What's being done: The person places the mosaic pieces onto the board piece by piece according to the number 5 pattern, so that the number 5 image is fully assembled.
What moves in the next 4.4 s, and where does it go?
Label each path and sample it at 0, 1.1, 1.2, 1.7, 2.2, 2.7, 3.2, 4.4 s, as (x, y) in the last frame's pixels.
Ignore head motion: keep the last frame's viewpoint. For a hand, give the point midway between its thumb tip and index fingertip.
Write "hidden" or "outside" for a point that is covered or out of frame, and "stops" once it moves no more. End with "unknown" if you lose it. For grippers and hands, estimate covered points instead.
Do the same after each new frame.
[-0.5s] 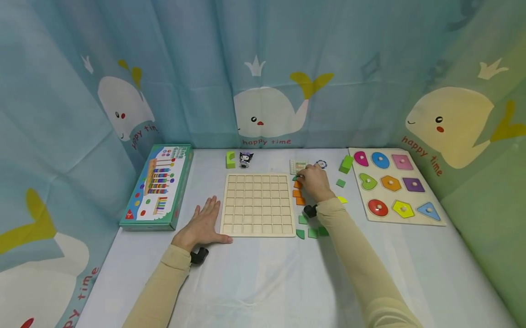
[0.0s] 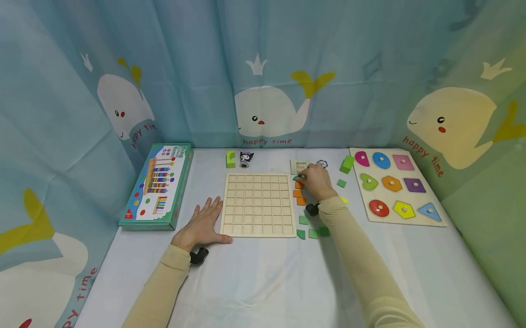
green quarter-circle mosaic tile: (296, 179) (296, 176) (295, 176) (285, 174) (267, 179) (254, 185) (250, 185) (249, 185)
right hand: (309, 178) (309, 177) (309, 176) (297, 175) (280, 180) (266, 184) (262, 185) (285, 176)

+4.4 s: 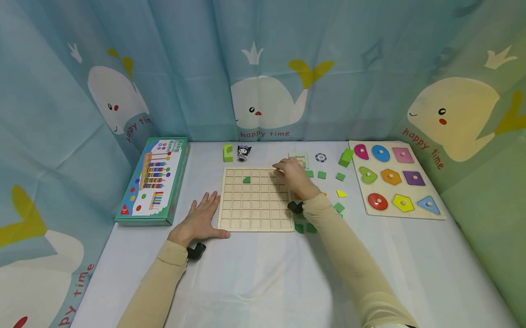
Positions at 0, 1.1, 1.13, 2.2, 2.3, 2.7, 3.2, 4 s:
orange square mosaic tile: hidden (296, 180) (296, 180) (296, 177) (296, 177) (284, 173) (259, 180) (247, 186)
right hand: (284, 171) (309, 180) (309, 180) (309, 177) (309, 176) (296, 174) (270, 181) (257, 187)

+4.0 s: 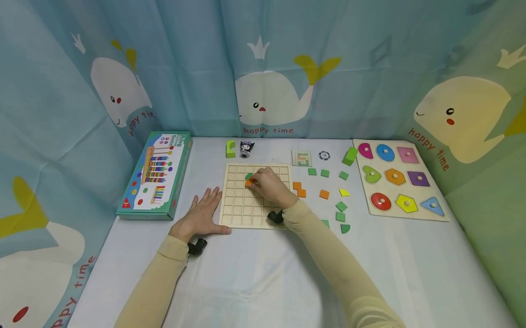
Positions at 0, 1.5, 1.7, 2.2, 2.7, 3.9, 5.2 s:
orange square mosaic tile: (297, 186) (297, 186) (297, 186) (297, 186) (296, 185) (297, 186) (270, 181)
right hand: (260, 184) (259, 181) (269, 179) (300, 177) (307, 182) (306, 184) (277, 184)

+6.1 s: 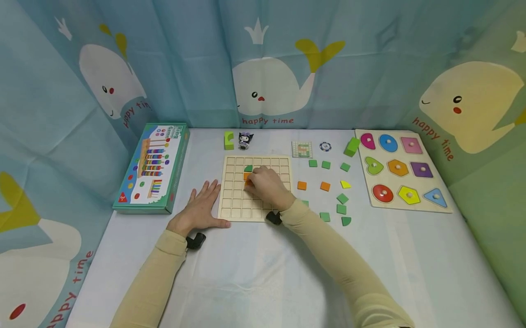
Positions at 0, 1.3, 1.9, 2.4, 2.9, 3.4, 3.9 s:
right hand: (259, 186) (254, 186) (291, 164) (315, 164) (323, 164) stops

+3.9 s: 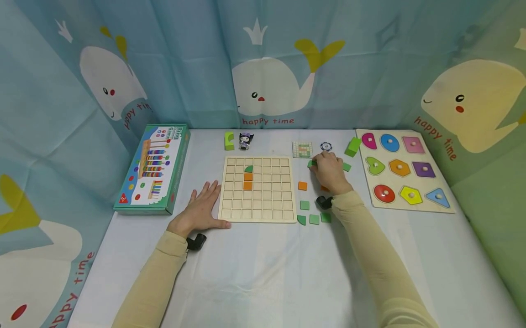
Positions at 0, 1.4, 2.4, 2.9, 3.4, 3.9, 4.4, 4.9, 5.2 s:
green square mosaic tile: (311, 164) (275, 166) (258, 169) stops
right hand: (322, 165) (285, 168) (268, 169) (266, 170) (266, 169) (274, 167) (300, 166) (325, 164) (336, 165)

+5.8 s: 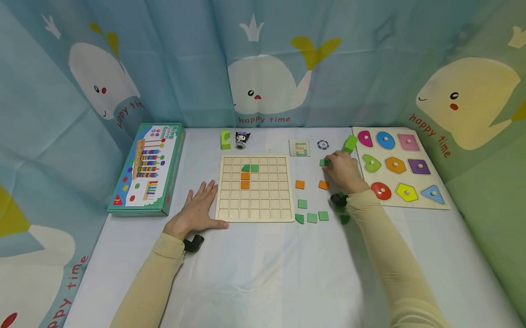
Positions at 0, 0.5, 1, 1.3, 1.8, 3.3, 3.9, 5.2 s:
green square mosaic tile: (324, 163) (323, 163) (321, 162) (313, 161) (298, 162) (264, 167) stops
right hand: (336, 164) (335, 165) (334, 163) (325, 162) (309, 164) (274, 168) (273, 169) (308, 168)

